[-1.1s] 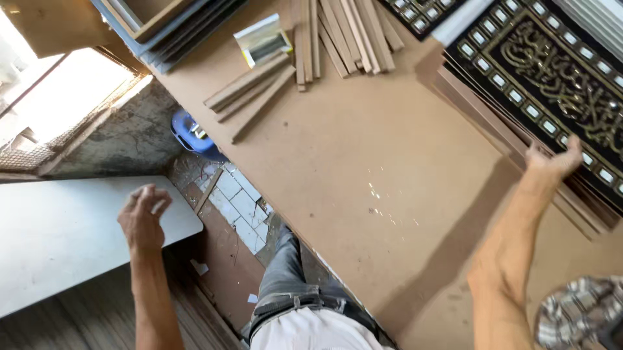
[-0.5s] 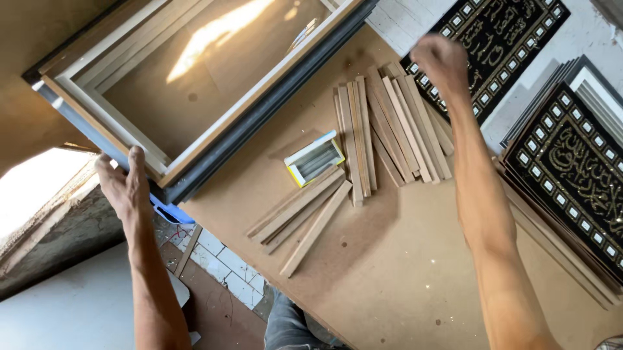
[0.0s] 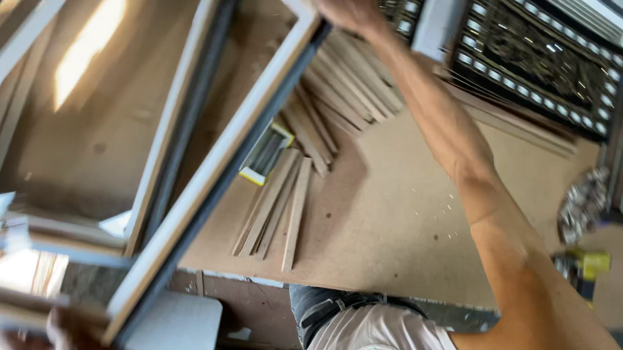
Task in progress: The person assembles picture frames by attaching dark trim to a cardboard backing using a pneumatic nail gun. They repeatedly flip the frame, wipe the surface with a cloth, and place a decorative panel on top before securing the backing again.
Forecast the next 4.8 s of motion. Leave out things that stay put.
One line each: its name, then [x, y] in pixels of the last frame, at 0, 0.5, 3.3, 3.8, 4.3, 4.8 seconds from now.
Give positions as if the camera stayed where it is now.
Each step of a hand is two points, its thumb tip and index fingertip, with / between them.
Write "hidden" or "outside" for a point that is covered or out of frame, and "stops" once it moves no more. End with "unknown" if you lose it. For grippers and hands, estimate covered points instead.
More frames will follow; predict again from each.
dark-trimmed picture frame: [127, 146] [396, 218] [444, 224] stops
plaid wiping cloth: [582, 204] [582, 204] [350, 217] [351, 216] [479, 245] [465, 279]
left hand: [52, 248]/[13, 250] [289, 220]/[275, 190] unknown
right hand: [310, 6]/[331, 22] [485, 283]/[477, 287] [345, 247]/[345, 210] [350, 246]/[349, 212] [458, 240]/[487, 230] [448, 278]/[472, 274]

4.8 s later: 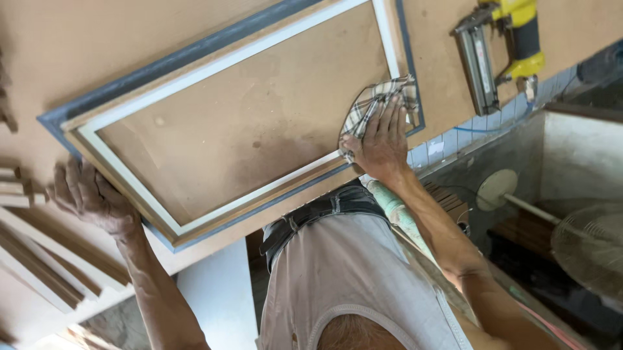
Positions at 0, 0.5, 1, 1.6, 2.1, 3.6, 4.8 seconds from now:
plaid wiping cloth: [378, 115] [255, 106] [315, 57] outside stops
black and gold calligraphy panel with brown backing: hidden hidden hidden outside outside [244, 89] [260, 113]
left hand: [96, 175]/[93, 161] [110, 173]/[114, 146] [66, 143]/[58, 130] outside outside [156, 184]/[130, 178] [81, 96]/[76, 84]
right hand: [347, 135]/[383, 103] [258, 147]/[237, 89] [323, 55]/[316, 46] outside outside [400, 64]/[402, 25] [401, 123]/[410, 89]

